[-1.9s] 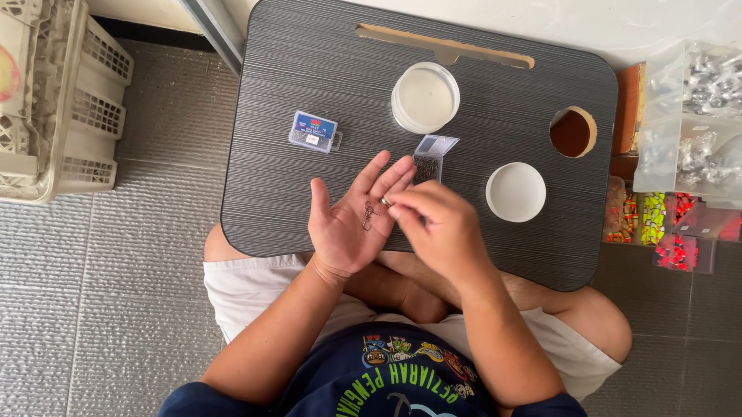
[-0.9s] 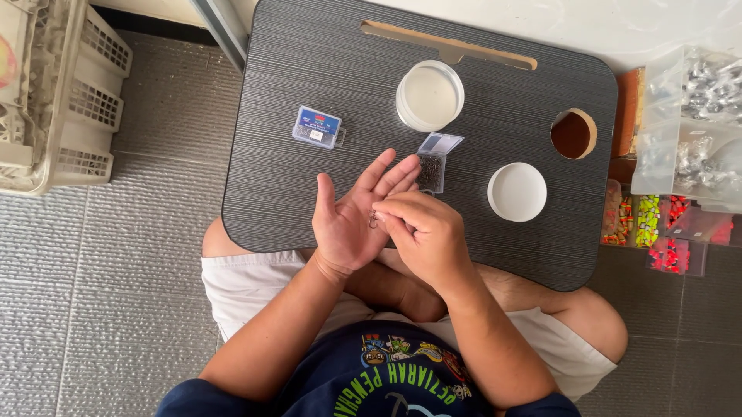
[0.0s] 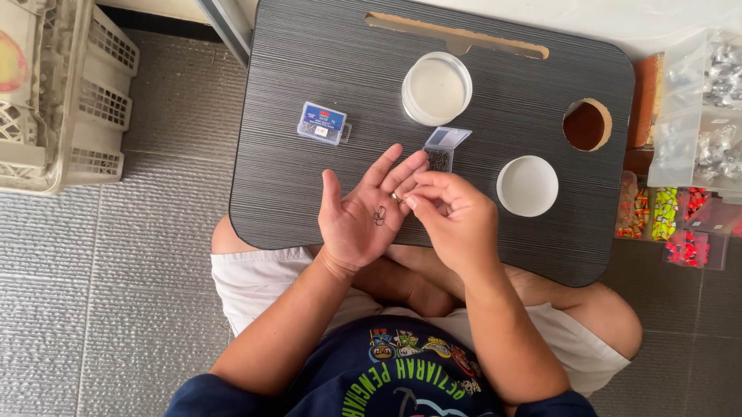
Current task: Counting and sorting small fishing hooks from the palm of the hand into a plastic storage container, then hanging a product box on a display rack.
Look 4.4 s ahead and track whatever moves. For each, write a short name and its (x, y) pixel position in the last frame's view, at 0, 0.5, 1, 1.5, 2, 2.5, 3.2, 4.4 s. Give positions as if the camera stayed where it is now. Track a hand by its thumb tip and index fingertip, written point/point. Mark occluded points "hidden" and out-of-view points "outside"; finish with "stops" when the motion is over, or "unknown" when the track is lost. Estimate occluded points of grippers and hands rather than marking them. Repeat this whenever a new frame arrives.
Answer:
right hand: (410, 197)/(414, 174) (459, 177)/(466, 161) (419, 192)/(412, 183) (383, 207)/(385, 204) (382, 210)/(383, 207) (468, 169)/(463, 164) (381, 220)/(377, 209) (448, 167)/(448, 164)

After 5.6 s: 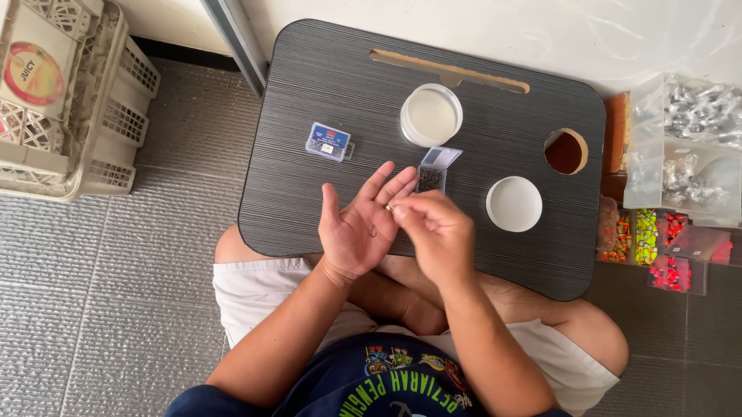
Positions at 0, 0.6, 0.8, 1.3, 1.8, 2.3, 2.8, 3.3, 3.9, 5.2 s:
clear plastic hook box with blue-labelled hinged lid: (432, 175) (432, 175) (432, 175) (432, 175) (432, 175) (432, 175) (433, 181) (435, 179) (436, 209) (612, 187)
small hook box with blue label and white sticker: (328, 142) (328, 142) (328, 142) (328, 142) (328, 142) (328, 142) (328, 142) (328, 142) (328, 142) (352, 176)
left hand: (318, 187)/(392, 163) (317, 187)/(393, 161) (317, 186)/(394, 161) (322, 184)/(395, 163) (315, 188)/(385, 157) (311, 186)/(377, 154) (386, 202)/(403, 162) (425, 201)/(433, 173) (439, 224)/(424, 205) (371, 181)/(367, 150)
right hand: (399, 209)/(396, 201) (449, 182)/(447, 175) (437, 185)/(444, 171) (379, 222)/(375, 225) (445, 193)/(439, 188) (506, 196)/(502, 151) (447, 198)/(433, 187) (445, 210)/(432, 204) (458, 225)/(459, 208) (619, 189)/(638, 162)

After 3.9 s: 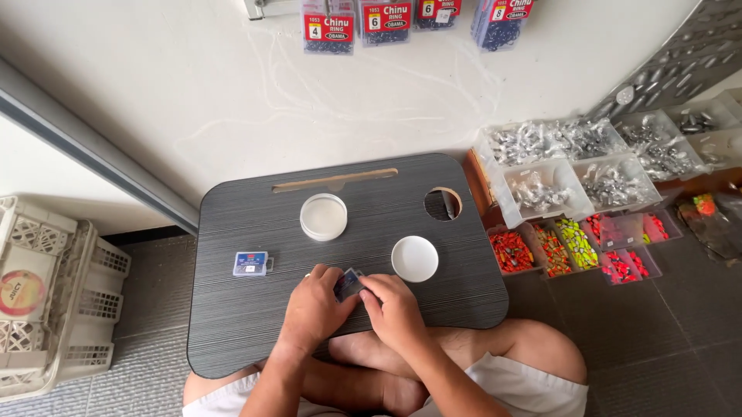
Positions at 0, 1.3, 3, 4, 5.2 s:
clear plastic hook box with blue-labelled hinged lid: (349, 284) (462, 223) outside hidden hidden
small hook box with blue label and white sticker: (250, 264) (279, 281) hidden (396, 279) outside
left hand: (357, 296)/(341, 284) (294, 281)/(282, 258) (294, 281)/(285, 260) (372, 288)/(360, 260) unknown
right hand: (364, 291)/(360, 277) (452, 221)/(455, 198) outside (398, 278)/(399, 257) outside

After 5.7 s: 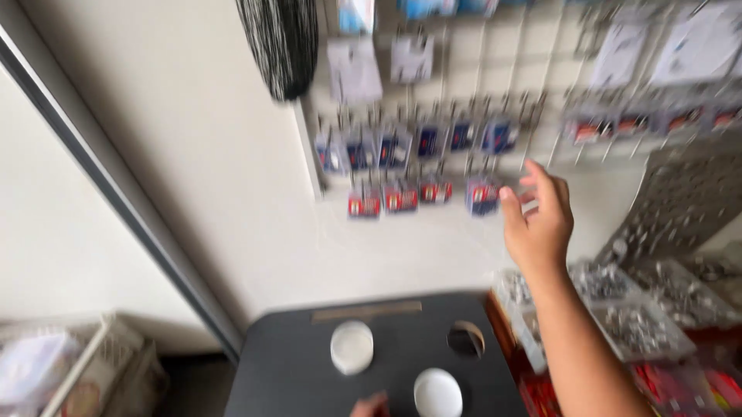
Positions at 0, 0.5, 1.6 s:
white round lid: (438, 394) (419, 372) (413, 339)
round translucent plastic container: (352, 353) (350, 345) (321, 349)
left hand: (388, 392)/(391, 411) (366, 367)/(335, 317) (331, 364)/(307, 330)
right hand: (509, 191)/(528, 164) (404, 397)/(417, 343) (352, 374)/(363, 322)

